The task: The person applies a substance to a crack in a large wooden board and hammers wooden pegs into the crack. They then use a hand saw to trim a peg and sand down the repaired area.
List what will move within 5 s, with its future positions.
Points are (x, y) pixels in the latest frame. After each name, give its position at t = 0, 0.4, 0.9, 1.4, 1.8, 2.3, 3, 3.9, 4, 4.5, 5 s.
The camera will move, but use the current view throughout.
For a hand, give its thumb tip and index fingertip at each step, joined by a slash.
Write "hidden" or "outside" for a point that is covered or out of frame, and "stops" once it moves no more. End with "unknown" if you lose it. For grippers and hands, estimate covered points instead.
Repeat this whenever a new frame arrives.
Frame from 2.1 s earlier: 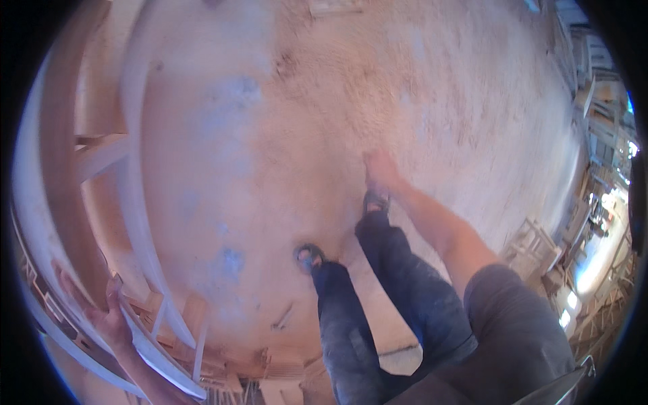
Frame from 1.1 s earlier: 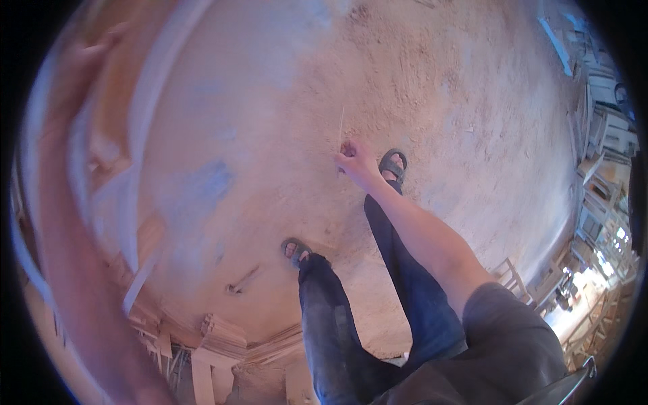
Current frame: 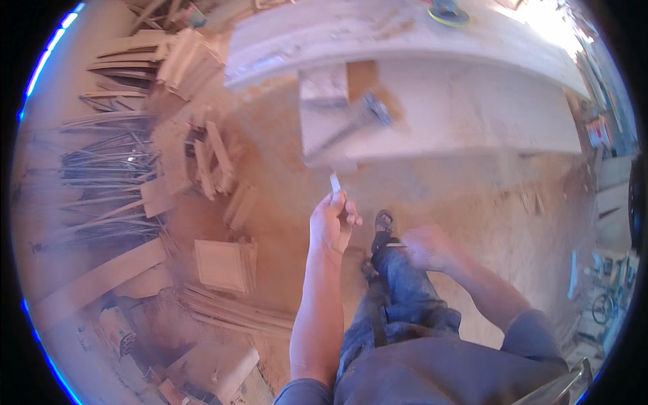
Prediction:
heavy hammer with wooden handle: (356, 122) (356, 122) (356, 122) (356, 122) (356, 122) (356, 122) (356, 122) (378, 142) (380, 140) (297, 93) (270, 80)
short flat wood sliver: (335, 185) (342, 127) (317, 71) (287, 66) (259, 79) (260, 74) hidden hidden hidden hidden hidden
thin pointed wooden peg: (395, 244) (337, 131) hidden hidden hidden hidden hidden (258, 55) (261, 55) (260, 56) (256, 60)
left hand: (339, 192)/(347, 193) (340, 138)/(346, 140) (255, 88)/(258, 91) (234, 67)/(232, 76) (234, 65)/(235, 74) (234, 64)/(234, 75) (234, 63)/(232, 73) (254, 73)/(253, 65) stops
right hand: (407, 252)/(411, 247) (347, 135)/(348, 136) (318, 74)/(321, 78) (285, 70)/(286, 74) (257, 80)/(258, 86) (261, 78)/(262, 79) (258, 73)/(259, 73) (369, 150)/(377, 153) (369, 148)/(374, 150) (281, 106)/(292, 104) (262, 90)/(274, 83)

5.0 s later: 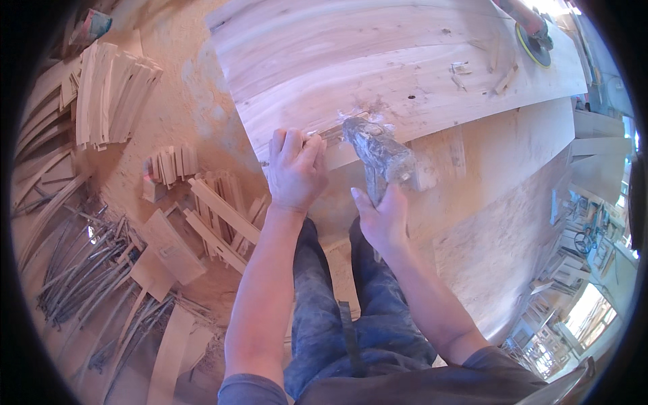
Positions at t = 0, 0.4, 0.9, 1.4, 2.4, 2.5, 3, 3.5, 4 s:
heavy hammer with wooden handle: (377, 177) (373, 182) (359, 177) (365, 191) (353, 178) (350, 178) (299, 213) (238, 175) (247, 148)
thin pointed wooden peg: (330, 131) (323, 133) (314, 136) (321, 134) hidden hidden (336, 137) stops
left hand: (319, 143)/(321, 144) (306, 148)/(309, 151) (302, 148)/(307, 152) (293, 151)/(295, 149) (241, 108)/(246, 98) (262, 74)/(270, 64) (371, 18)/(385, 4) (402, 25)/(416, 15) (434, 47)/(449, 33)
right hand: (357, 189)/(372, 171) (347, 190)/(363, 171) (343, 195)/(356, 173) (342, 203)/(354, 188) (347, 215)/(361, 208) (343, 217)/(357, 213) (267, 203)/(259, 211) (221, 141)/(214, 148) (238, 114)/(228, 123)

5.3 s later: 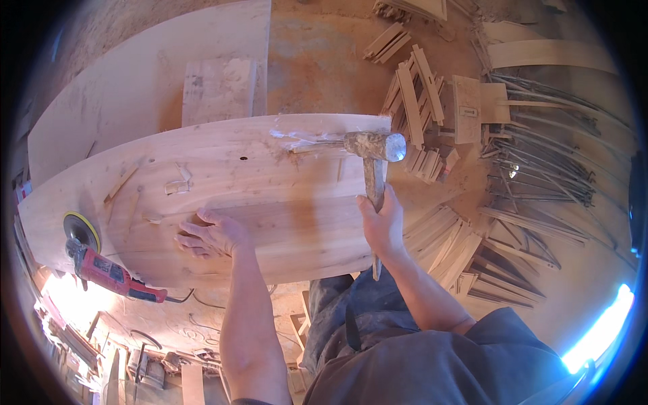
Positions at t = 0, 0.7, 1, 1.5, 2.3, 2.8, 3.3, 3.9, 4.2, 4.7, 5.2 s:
heavy hammer with wooden handle: (375, 174) (380, 183) (375, 181) (362, 182) (363, 177) (370, 175) (351, 175) (358, 176) (362, 169) (357, 165) (351, 169)
left hand: (199, 210)/(180, 226) (204, 213)/(185, 220) (310, 159)/(314, 153) (313, 156)/(319, 151) (314, 162)/(319, 157) (310, 161)/(317, 153) (307, 168)/(317, 156) (298, 174)/(308, 161) (303, 174)/(314, 162) stops
right hand: (361, 198)/(369, 190) (367, 207)/(375, 201) (361, 206)/(370, 201) (352, 205)/(363, 192) (356, 195)/(367, 186) (358, 193)/(371, 184) (347, 194)/(358, 185) (339, 192)/(353, 183) (350, 195)/(362, 187) (354, 188)/(366, 182) (346, 192)/(357, 185)

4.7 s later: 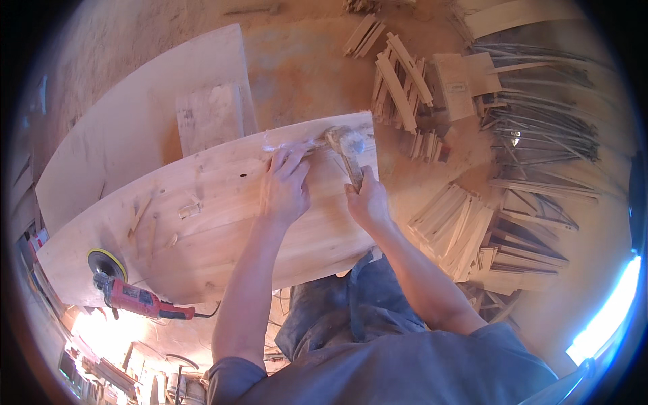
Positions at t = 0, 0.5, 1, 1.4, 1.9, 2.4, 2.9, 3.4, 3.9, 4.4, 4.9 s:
heavy hammer with wooden handle: (349, 162) (345, 166) (316, 224) (302, 223) (309, 222) (272, 238) (300, 229) (302, 227) (303, 237) stops
flat wooden stick: (154, 232) (154, 232) (154, 232) (154, 232) (154, 232) (154, 232) (154, 232) (154, 232) (291, 184) (402, 153) (385, 150)
left hand: (299, 179)/(308, 164) (300, 179)/(308, 163) (230, 242)/(222, 230) (180, 244)/(169, 237) (170, 234)/(169, 230) (171, 237)/(167, 230) (159, 245)/(149, 234) (160, 236)/(154, 226) (198, 203)/(198, 192) (311, 120)/(308, 115) (264, 109)/(255, 124)
right hand: (348, 184)/(359, 176) (342, 189)/(353, 180) (322, 254)/(328, 248) (318, 249)/(319, 233) (319, 249)/(323, 233) (309, 257)/(312, 246) (318, 254)/(321, 235) (322, 255)/(331, 236) (323, 225)/(321, 208) (418, 154)/(415, 154) (413, 149)/(413, 148)

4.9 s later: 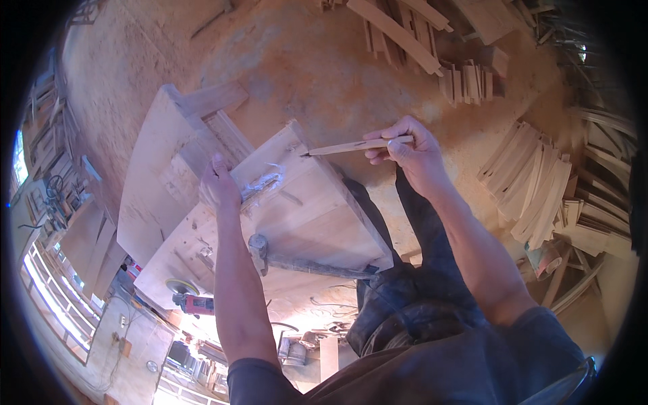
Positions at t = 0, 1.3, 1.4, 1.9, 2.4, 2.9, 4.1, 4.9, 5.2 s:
heavy hammer with wooden handle: (291, 263) (291, 263) (291, 263) (291, 263) (291, 263) (291, 263) (286, 257) (261, 263) (260, 264)
flat wooden stick: (356, 146) (370, 128) (361, 130) (331, 194) (346, 252) (384, 291) (466, 29) (259, 150) (285, 138)
left hand: (216, 157)/(224, 165) (210, 141)/(194, 136) (213, 152)/(200, 147) (301, 259)/(304, 248) (309, 322)/(317, 313) (357, 346)/(356, 337) (332, 235)/(337, 241) (282, 247)/(279, 264) (286, 244)/(276, 264)
right hand: (388, 139)/(388, 137) (405, 111)/(397, 122) (404, 129)/(394, 138) (329, 245)/(330, 241) (356, 314)/(360, 306) (395, 333)/(395, 323) (506, 49)/(477, 23) (218, 153)/(217, 176) (247, 134)/(244, 164)

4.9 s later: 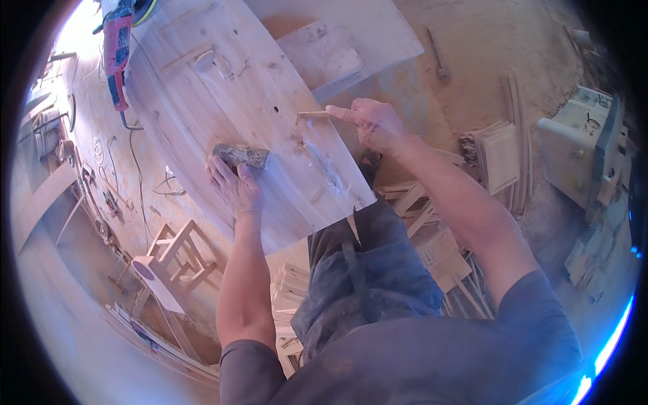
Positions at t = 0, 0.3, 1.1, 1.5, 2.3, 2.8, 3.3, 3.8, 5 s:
flat wooden stick: (322, 114) (337, 151) (355, 177) (368, 163) (322, 104) (320, 120) (360, 177) (326, 190) (323, 181)
right hand: (359, 123)/(334, 113) (370, 156)/(345, 149) (384, 190)/(361, 174) (386, 173)/(377, 162) (348, 106)/(331, 100) (346, 124)/(330, 116) (377, 182)/(366, 173) (336, 217)/(331, 197) (322, 209)/(328, 192)

